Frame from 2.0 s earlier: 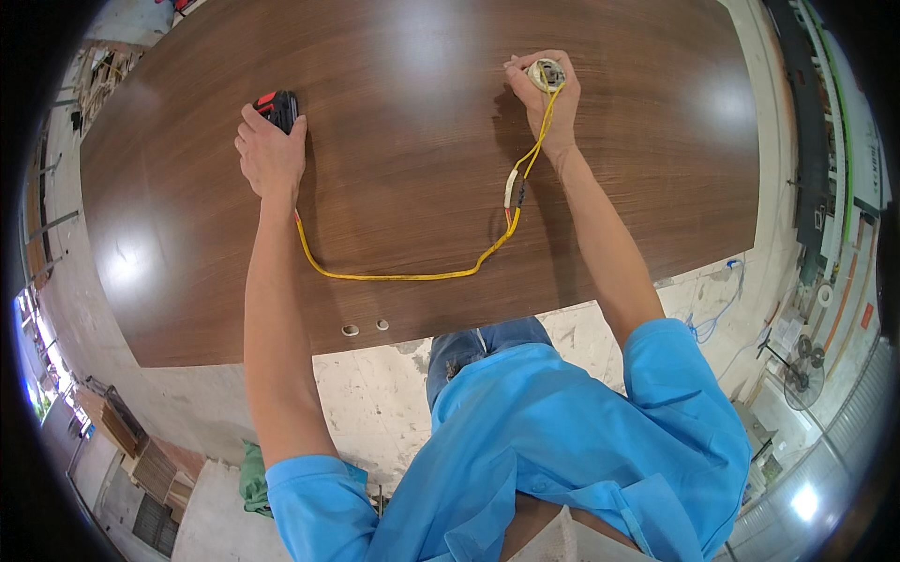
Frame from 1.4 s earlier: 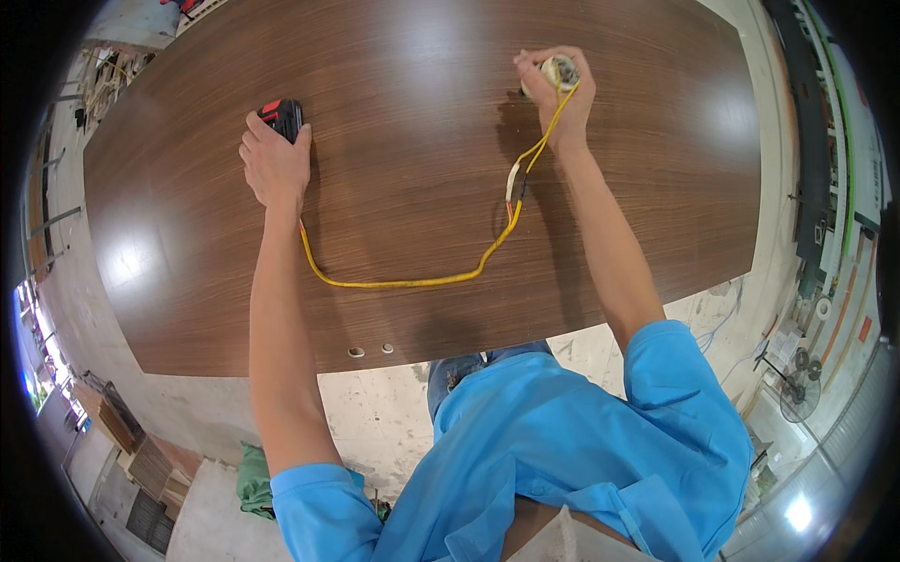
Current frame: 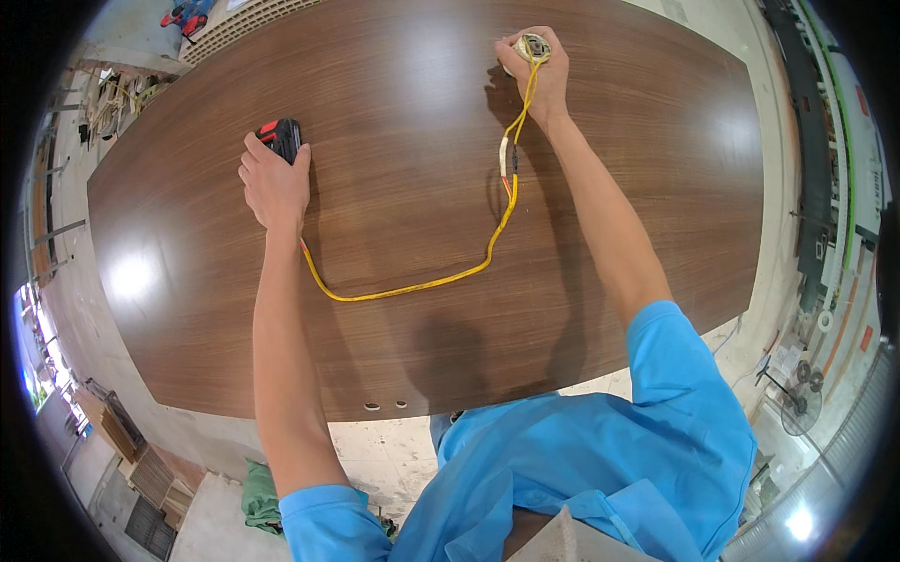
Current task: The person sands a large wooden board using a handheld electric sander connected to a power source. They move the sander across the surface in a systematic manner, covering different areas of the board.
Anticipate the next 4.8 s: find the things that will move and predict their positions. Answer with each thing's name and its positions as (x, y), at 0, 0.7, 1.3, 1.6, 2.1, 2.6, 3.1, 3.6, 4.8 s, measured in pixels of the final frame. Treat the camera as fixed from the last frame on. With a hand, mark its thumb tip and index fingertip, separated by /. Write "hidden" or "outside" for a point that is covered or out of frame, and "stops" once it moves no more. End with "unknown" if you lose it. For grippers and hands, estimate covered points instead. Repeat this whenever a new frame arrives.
cream cylindrical electric sander with yellow cord: (530, 51) outside (566, 42) (601, 78) (672, 181) (444, 377) (452, 375) (450, 373) (449, 340)
black and red battery pack: (280, 140) (275, 130) (275, 134) (277, 132) (305, 138) (248, 323) (225, 313) (223, 315) (218, 270)
left hand: (304, 147)/(251, 136) (299, 137)/(246, 128) (299, 142)/(246, 131) (300, 138)/(246, 128) (322, 154)/(273, 126) (268, 327)/(224, 316) (243, 317)/(202, 314) (241, 318)/(200, 315) (236, 274)/(194, 269)
right hand: (495, 42)/(514, 39) outside outside outside (637, 129)/(658, 133) (418, 365)/(431, 364) (421, 363)/(434, 360) (422, 362)/(435, 361) (422, 327)/(434, 326)

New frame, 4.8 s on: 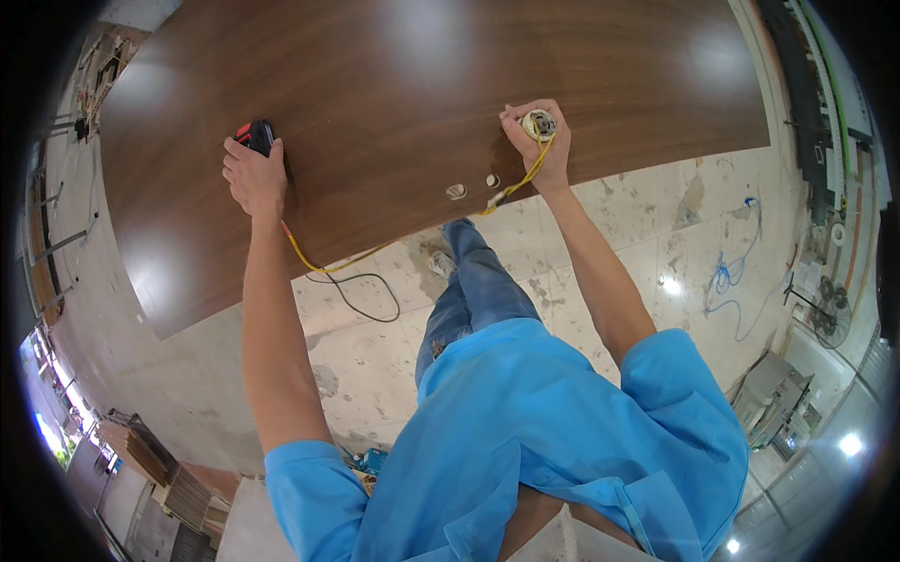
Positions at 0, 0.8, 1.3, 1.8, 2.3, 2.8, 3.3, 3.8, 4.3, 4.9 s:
cream cylindrical electric sander with yellow cord: (539, 125) (526, 87) (526, 48) (504, 32) (497, 10) outside outside outside outside outside
black and red battery pack: (256, 138) (251, 116) (248, 99) (245, 84) (243, 72) (242, 61) (241, 57) stops
left hand: (277, 140)/(227, 141) (271, 119)/(221, 119) (269, 102)/(221, 100) (266, 85)/(220, 85) unknown
right hand: (509, 116)/(521, 113) (492, 79)/(507, 73) (486, 47)/(502, 43) (471, 29)/(486, 25) (462, 5)/(479, 1) outside outside outside outside outside

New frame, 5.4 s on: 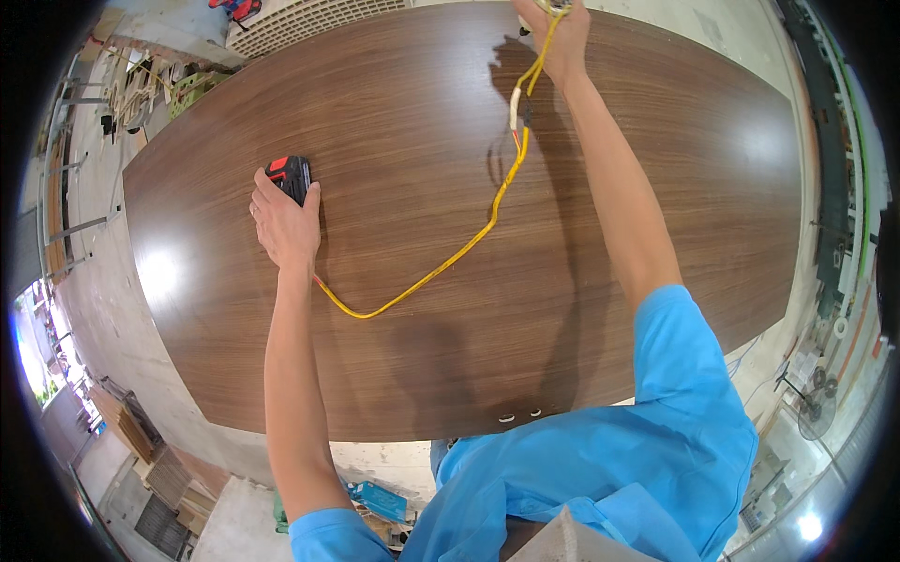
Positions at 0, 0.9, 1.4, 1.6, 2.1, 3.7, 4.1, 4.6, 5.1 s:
cream cylindrical electric sander with yellow cord: (554, 6) hidden hidden hidden (542, 400) (469, 397) (467, 380) (454, 352) (450, 338)
black and red battery pack: (290, 178) (288, 177) (287, 170) (287, 160) (352, 270) (259, 304) (255, 287) (250, 270) (245, 256)
left hand: (314, 187)/(260, 170) (311, 186)/(256, 171) (310, 179)/(255, 166) (310, 166)/(254, 154) (362, 285)/(325, 247) (280, 313)/(235, 300) (275, 295)/(231, 281) (268, 278)/(225, 264) (264, 263)/(220, 249)
right hand: (514, 6)/(532, 5) outside outside outside (507, 377)/(531, 378) (438, 385)/(451, 387) (435, 368)/(447, 369) (425, 339)/(438, 339) (415, 322)/(433, 318)

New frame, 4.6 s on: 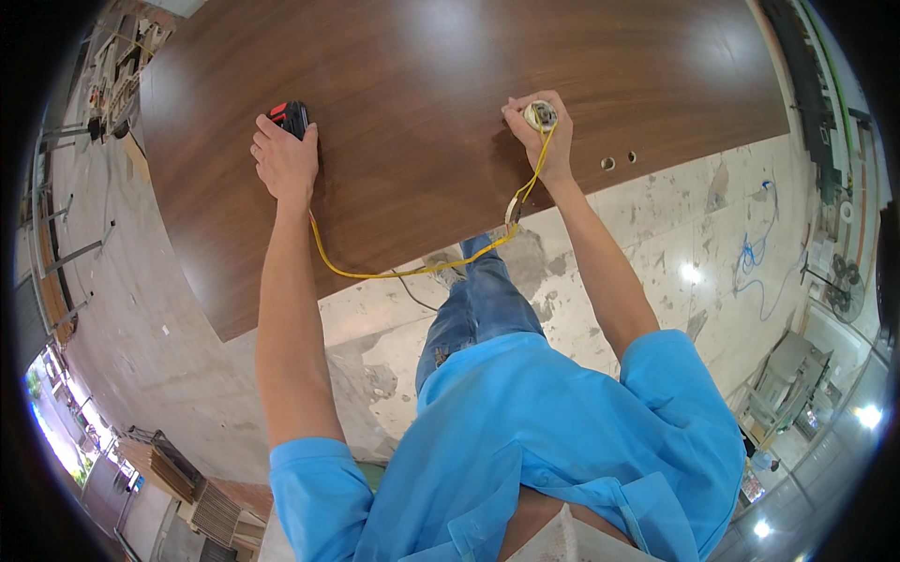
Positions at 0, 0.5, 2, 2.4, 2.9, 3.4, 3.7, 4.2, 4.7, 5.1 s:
cream cylindrical electric sander with yellow cord: (540, 115) (536, 90) (496, 4) outside outside outside outside outside outside outside
black and red battery pack: (290, 119) (285, 107) (277, 73) (276, 71) (274, 67) (271, 58) (271, 55) (269, 49) stops
left hand: (311, 126)/(261, 118) (306, 112)/(256, 105) (298, 75)/(250, 72) (297, 72)/(249, 70) (294, 69)/(246, 66) (292, 61)/(243, 59) (290, 56)/(243, 55) (288, 51)/(241, 51) (288, 49)/(241, 48) unknown
right hand: (508, 109)/(521, 106) (498, 82)/(514, 77) (460, 5)/outside outside outside outside outside outside outside outside

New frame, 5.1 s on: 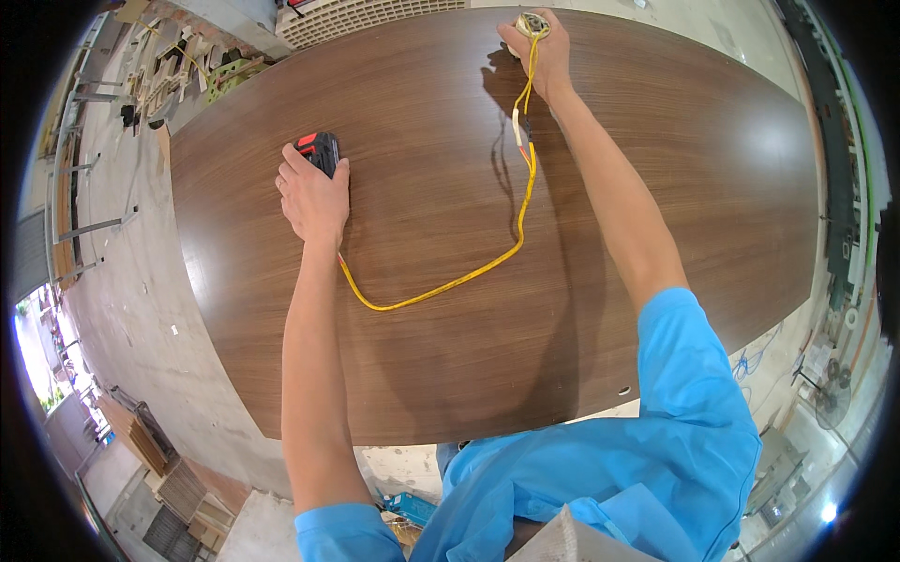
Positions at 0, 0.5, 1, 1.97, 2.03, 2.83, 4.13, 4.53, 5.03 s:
cream cylindrical electric sander with yellow cord: (532, 27) hidden hidden (450, 415) (449, 413) (455, 384) (450, 350) (440, 328) (432, 312)
black and red battery pack: (319, 155) (318, 157) (315, 150) (274, 349) (272, 348) (275, 339) (267, 317) (261, 295) (256, 276)
right hand: (496, 21)/(516, 19) outside outside (424, 405)/(437, 406) (424, 402)/(439, 402) (429, 375)/(442, 374) (416, 345)/(432, 340) (410, 325)/(427, 320) (398, 302)/(417, 296)

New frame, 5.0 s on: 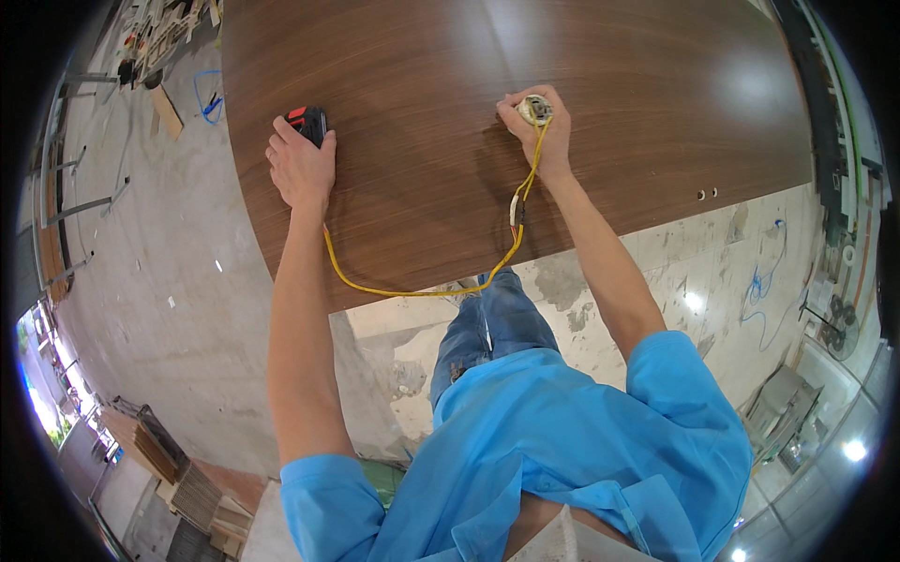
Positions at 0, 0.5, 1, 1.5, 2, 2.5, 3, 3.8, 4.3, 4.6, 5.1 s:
cream cylindrical electric sander with yellow cord: (534, 110) (540, 72) (522, 48) (512, 32) outside outside outside outside hidden hidden hidden
black and red battery pack: (307, 125) (305, 104) (302, 84) (300, 75) (297, 69) (295, 62) (293, 59) (290, 57) (290, 55) stops
left hand: (328, 134)/(277, 120) (328, 111)/(277, 98) (324, 93)/(274, 81) (320, 82)/(272, 72) (318, 76)/(269, 67) (317, 68)/(266, 60) (315, 64)/(265, 57) (313, 63)/(263, 55) (312, 61)/(262, 54) stops
right hand: (500, 101)/(516, 98) (501, 71)/(516, 69) (488, 46)/(505, 42) (478, 28)/(494, 25) outside outside outside outside outside outside outside

